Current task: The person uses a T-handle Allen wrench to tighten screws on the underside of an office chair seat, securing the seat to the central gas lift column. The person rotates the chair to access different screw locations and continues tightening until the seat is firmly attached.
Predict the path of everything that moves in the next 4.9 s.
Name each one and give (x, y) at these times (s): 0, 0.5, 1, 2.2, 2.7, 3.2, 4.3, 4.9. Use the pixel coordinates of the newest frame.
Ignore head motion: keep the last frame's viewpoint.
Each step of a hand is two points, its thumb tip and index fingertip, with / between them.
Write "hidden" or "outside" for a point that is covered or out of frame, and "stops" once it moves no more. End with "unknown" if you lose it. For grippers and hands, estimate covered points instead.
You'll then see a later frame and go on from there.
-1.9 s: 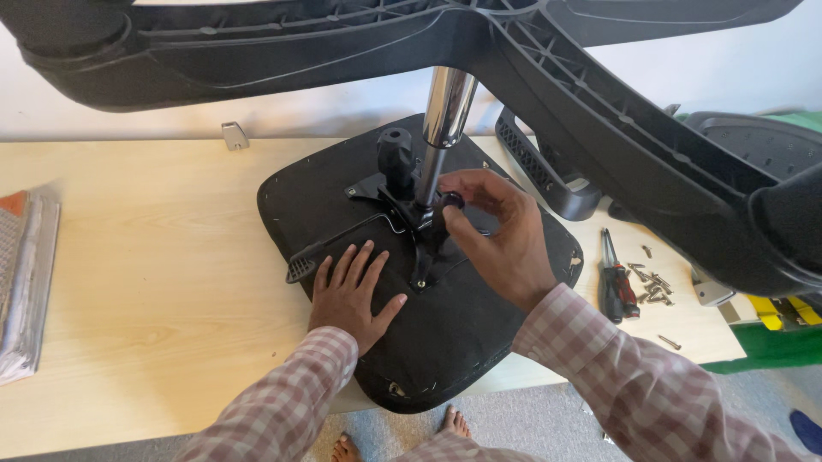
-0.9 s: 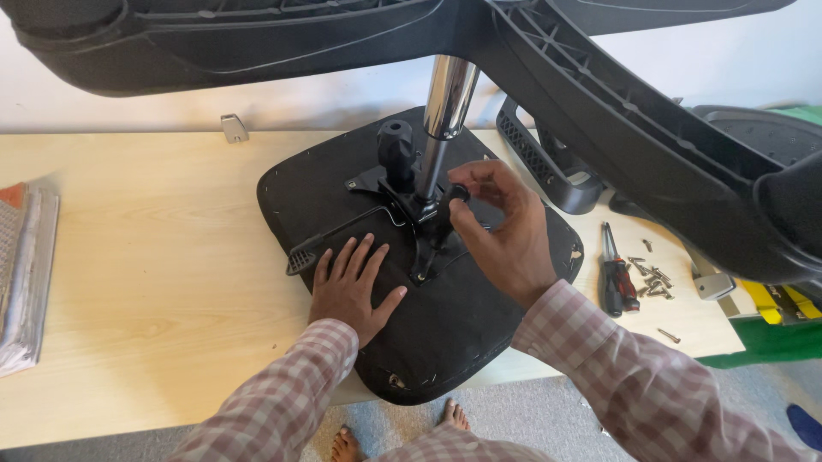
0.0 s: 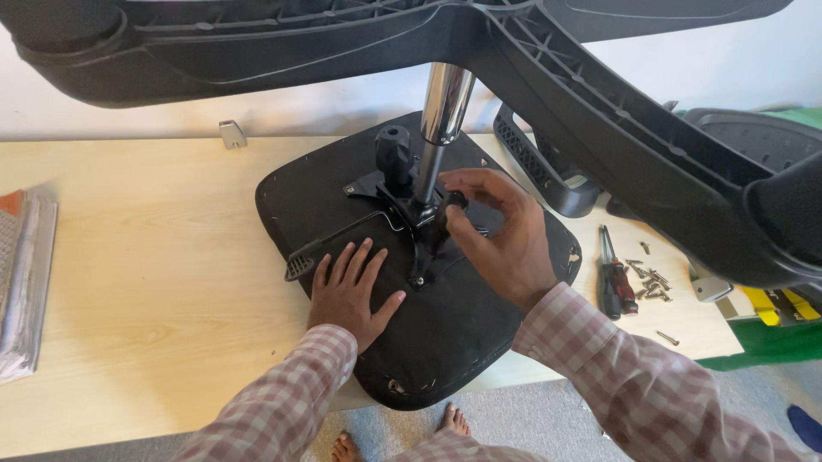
right hand: (453, 213)/(444, 191) (441, 218)/(437, 192) (445, 216)/(439, 191) (438, 215)/(441, 198) (435, 211)/(443, 204) (439, 209)/(439, 196) (456, 204)/(444, 183) (442, 206)/(446, 194)

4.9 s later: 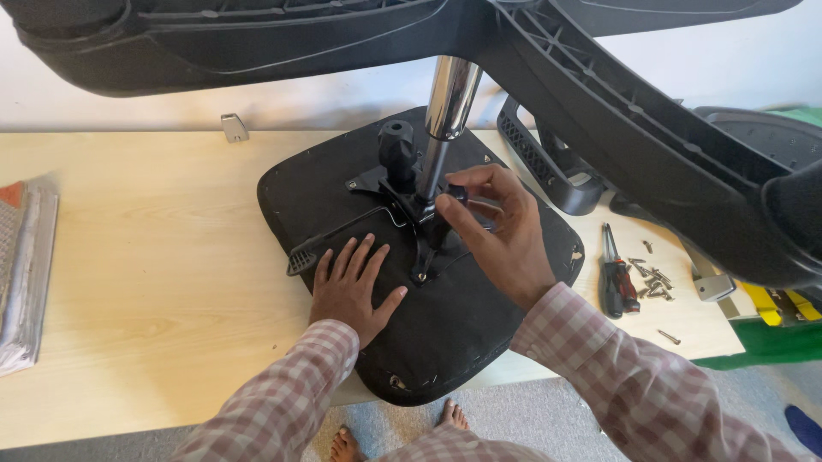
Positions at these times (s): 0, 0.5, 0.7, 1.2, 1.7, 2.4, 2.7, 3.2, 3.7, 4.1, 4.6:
right hand: (446, 203)/(450, 190) (436, 201)/(438, 194) (447, 199)/(440, 177) (444, 201)/(444, 182) (438, 200)/(447, 190) (446, 200)/(445, 190) (438, 203)/(444, 194) (441, 200)/(447, 184) (442, 201)/(442, 188) (440, 201)/(440, 183) (437, 199)/(445, 189)

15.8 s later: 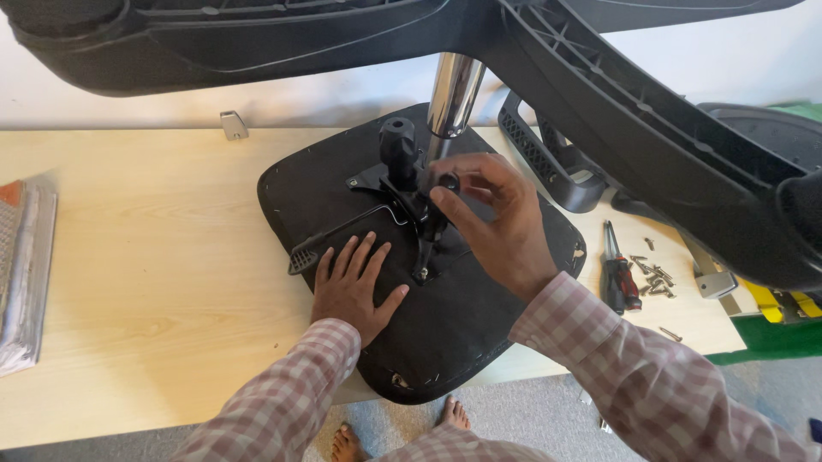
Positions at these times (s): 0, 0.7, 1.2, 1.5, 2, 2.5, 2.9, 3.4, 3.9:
right hand: (438, 196)/(437, 178) (421, 211)/(426, 188) (429, 206)/(438, 186) (449, 192)/(436, 168) (437, 197)/(435, 172) (437, 201)/(437, 178) (447, 196)/(442, 173) (433, 205)/(426, 175) (435, 209)/(429, 171)

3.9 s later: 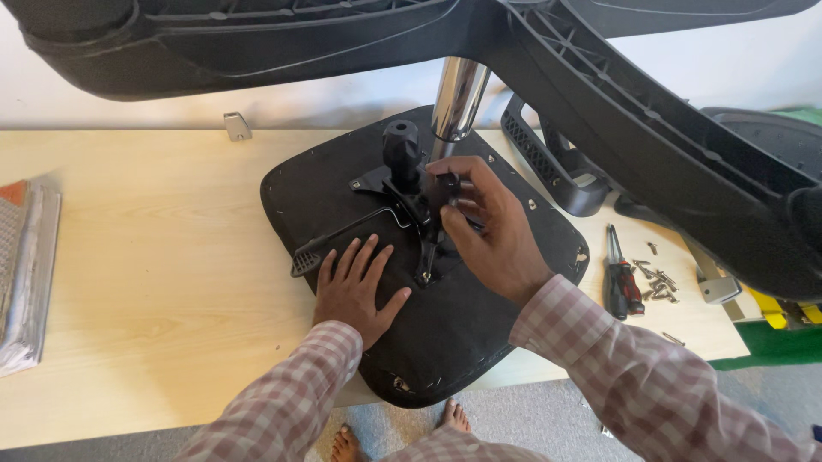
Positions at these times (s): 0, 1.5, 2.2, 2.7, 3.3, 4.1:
black-handled screwdriver: (441, 200) (441, 207) (448, 264) (436, 266) (479, 260) (660, 301)
right hand: (438, 213)/(432, 176) (429, 211)/(435, 181) (422, 278)/(439, 262) (423, 277)/(426, 270) (458, 268)/(462, 263) (640, 301)/(651, 295)

